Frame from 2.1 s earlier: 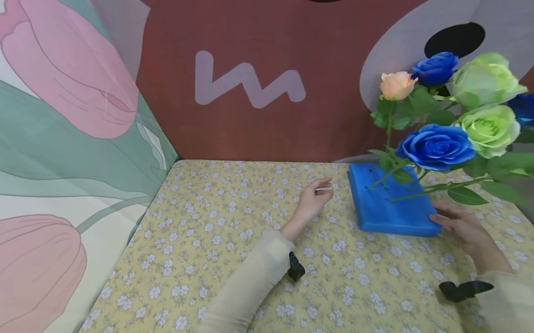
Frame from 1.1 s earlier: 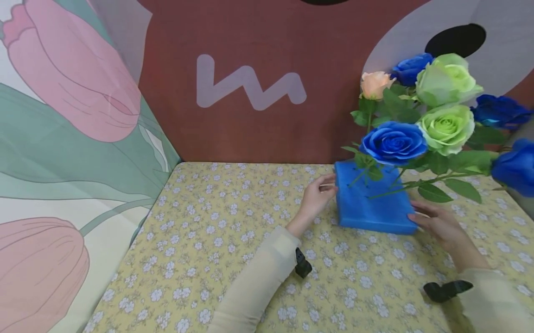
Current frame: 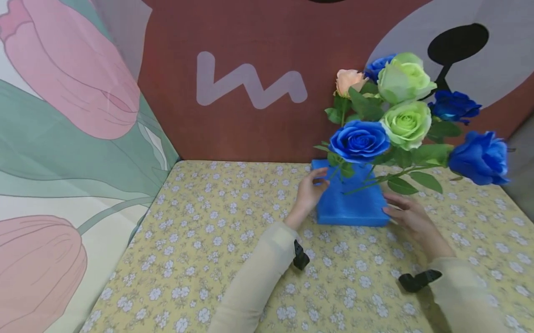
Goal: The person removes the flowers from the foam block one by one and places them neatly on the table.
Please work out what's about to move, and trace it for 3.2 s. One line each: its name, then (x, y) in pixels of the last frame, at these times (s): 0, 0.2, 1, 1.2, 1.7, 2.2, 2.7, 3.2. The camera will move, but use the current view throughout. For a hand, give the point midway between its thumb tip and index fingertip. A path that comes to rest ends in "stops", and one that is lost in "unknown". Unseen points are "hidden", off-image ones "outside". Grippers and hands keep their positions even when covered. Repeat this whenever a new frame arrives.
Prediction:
blue rose with leafy stem: (355, 149) (350, 148) (350, 152) (344, 152) (322, 146) (310, 137) (295, 135) hidden
left hand: (331, 175) (330, 174) (333, 178) (332, 178) (328, 177) (325, 173) (320, 169) unknown
right hand: (382, 199) (381, 198) (375, 205) (370, 207) stops

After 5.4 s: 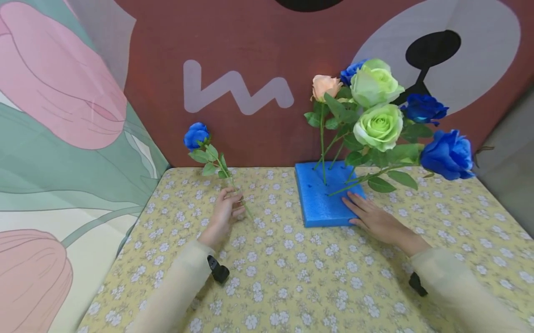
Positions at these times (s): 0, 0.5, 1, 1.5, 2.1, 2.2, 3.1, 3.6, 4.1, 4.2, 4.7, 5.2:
blue rose with leafy stem: (210, 155) (206, 159) (198, 166) (186, 179) (180, 186) (180, 188) (187, 192) stops
left hand: (240, 192) (223, 198) (204, 204) (186, 215) (175, 221) (173, 222) (175, 223) (175, 210) (220, 194) (233, 192) (288, 191) (311, 190)

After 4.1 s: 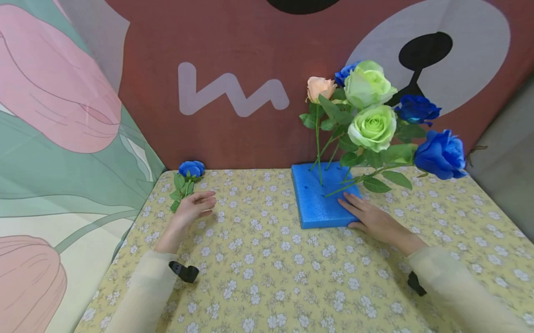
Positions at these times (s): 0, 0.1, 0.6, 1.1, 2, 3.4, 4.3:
blue rose with long leafy stem: (414, 162) (414, 162) (414, 162) (414, 162) (415, 162) (300, 128) (249, 154)
left hand: (216, 196) (229, 194) (284, 192) (307, 191) (337, 191) (322, 182) (306, 176)

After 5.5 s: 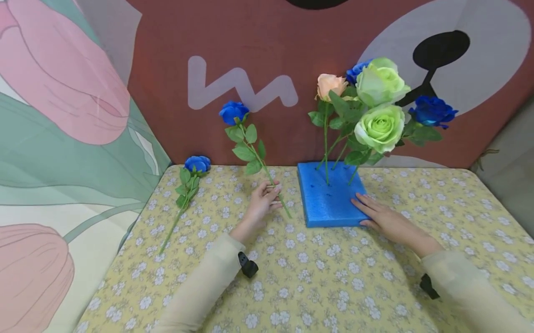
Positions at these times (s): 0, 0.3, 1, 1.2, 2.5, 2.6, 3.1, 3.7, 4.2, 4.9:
blue rose with long leafy stem: (248, 144) (243, 144) (234, 155) (231, 158) (214, 184) stops
left hand: (281, 186) (273, 190) (248, 203) (240, 204) (208, 224) (206, 223) (200, 224) (201, 226) (197, 215) (242, 197)

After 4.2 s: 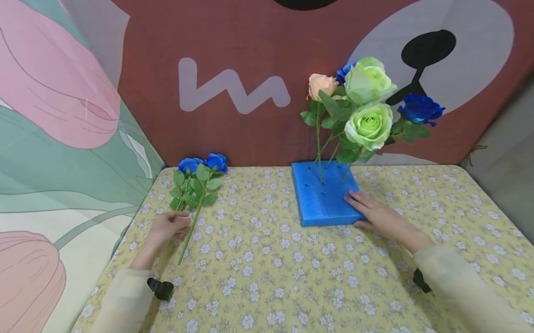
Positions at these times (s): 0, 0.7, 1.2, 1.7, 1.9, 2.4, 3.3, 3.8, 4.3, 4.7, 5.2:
peach rose with leafy stem: (318, 114) (318, 114) (318, 114) (318, 114) (318, 114) (318, 114) (320, 120) (308, 130) (293, 137) (274, 139) (268, 143)
left hand: (192, 218) (237, 199) (279, 185) (305, 179) (309, 177) (317, 176) (324, 174) (327, 176) (324, 178) (320, 176) (315, 176)

